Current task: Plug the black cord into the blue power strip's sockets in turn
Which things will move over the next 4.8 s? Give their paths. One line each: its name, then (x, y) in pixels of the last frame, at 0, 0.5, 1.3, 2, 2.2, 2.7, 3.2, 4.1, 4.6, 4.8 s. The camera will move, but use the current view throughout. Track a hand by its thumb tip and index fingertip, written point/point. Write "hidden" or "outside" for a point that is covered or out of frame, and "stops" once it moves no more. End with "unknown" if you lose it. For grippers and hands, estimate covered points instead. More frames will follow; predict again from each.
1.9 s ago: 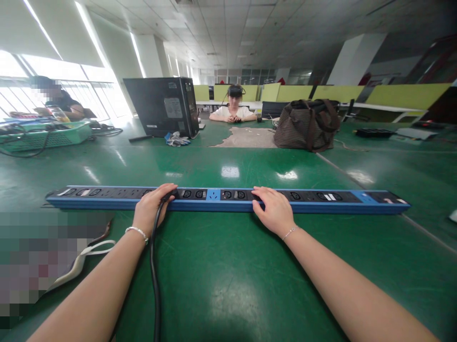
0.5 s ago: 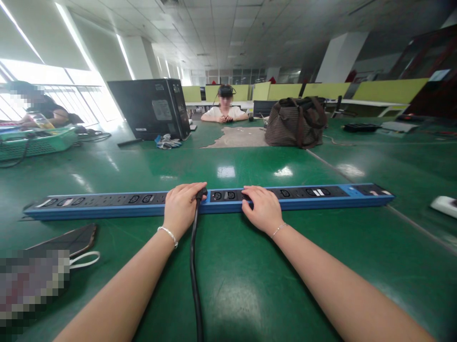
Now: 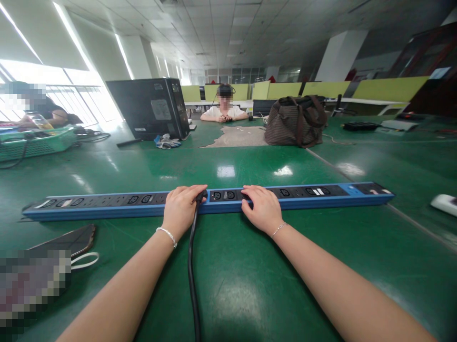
black power cord plug: (202, 196) (202, 199) (202, 199) (199, 204) (200, 207) (199, 205) (202, 197) (252, 186) (248, 192) (247, 194)
left hand: (203, 196)/(206, 187) (200, 199)/(207, 189) (197, 200)/(208, 189) (194, 203)/(199, 192) (195, 203)/(199, 192) (196, 203)/(198, 192) (199, 203)/(199, 191) (207, 206)/(198, 190) stops
right hand: (244, 200)/(241, 194) (244, 200)/(242, 194) (232, 207)/(224, 196) (197, 206)/(193, 199) (198, 207)/(193, 199) (201, 206)/(194, 200) (204, 199)/(200, 189) (249, 189)/(246, 179) (246, 194)/(242, 187) (245, 196)/(242, 188)

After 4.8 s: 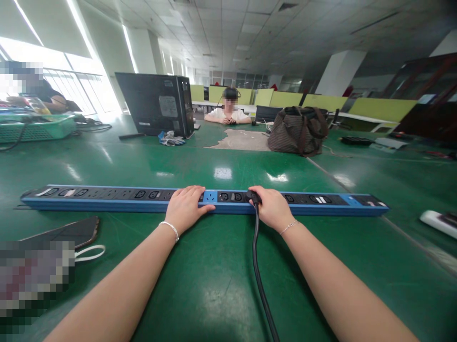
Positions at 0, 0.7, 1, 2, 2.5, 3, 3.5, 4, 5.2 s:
black power cord plug: (253, 197) (251, 197) (252, 196) (253, 198) (253, 197) (254, 197) (255, 196) (295, 183) (308, 192)
right hand: (251, 199)/(249, 191) (249, 197)/(248, 191) (249, 196)/(248, 192) (251, 198)/(250, 195) (252, 199)/(250, 194) (249, 198)/(252, 194) (248, 196)/(251, 192) (289, 182)/(291, 179) (305, 196)/(303, 187)

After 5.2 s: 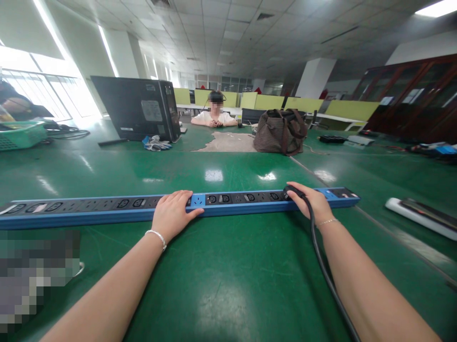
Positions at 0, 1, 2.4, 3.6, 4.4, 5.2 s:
black power cord plug: (291, 189) (289, 192) (291, 194) (295, 189) (324, 189) (320, 189)
right hand: (289, 193)/(286, 185) (286, 195)/(284, 189) (286, 194)/(284, 190) (292, 189)/(288, 186) (324, 187)/(319, 186) (318, 189)/(314, 187)

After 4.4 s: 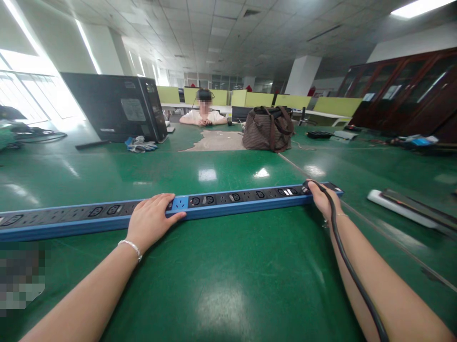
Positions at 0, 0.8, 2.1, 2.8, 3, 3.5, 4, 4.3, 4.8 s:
black power cord plug: (309, 184) (306, 185) (307, 186) (309, 187) (308, 186) (323, 183) (319, 185) stops
right hand: (309, 183)/(305, 182) (304, 185)/(301, 183) (305, 187)/(302, 184) (306, 188)/(303, 184) (308, 185)/(303, 184) (327, 183)/(322, 182) unknown

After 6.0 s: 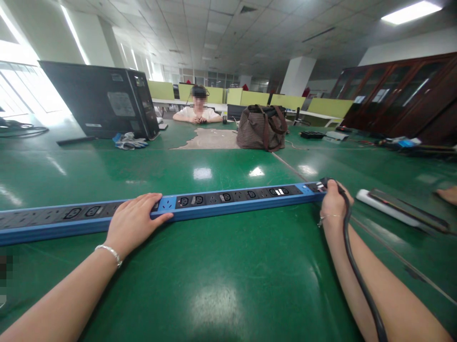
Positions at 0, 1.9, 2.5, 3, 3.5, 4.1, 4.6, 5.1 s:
black power cord plug: (325, 183) hidden (298, 187) (300, 186) (313, 179) (268, 188) stops

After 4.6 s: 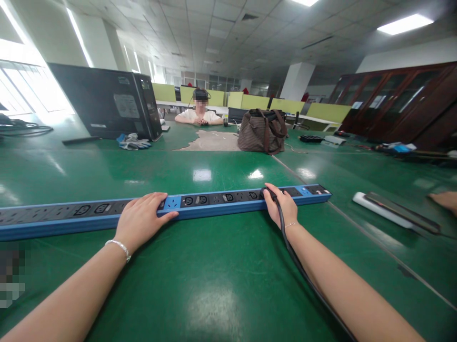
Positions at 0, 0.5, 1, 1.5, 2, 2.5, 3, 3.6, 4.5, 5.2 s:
black power cord plug: (267, 191) (267, 192) (266, 192) (266, 192) (267, 190) (304, 186) (297, 186) (298, 188) (297, 188) (313, 186)
right hand: (266, 191)/(264, 185) (265, 192)/(262, 186) (266, 192)/(264, 186) (265, 193)/(264, 186) (271, 188)/(267, 186) (307, 184)/(301, 183) (299, 186)/(294, 184) (296, 190)/(294, 185) (297, 189)/(293, 186) (316, 186)/(312, 184)

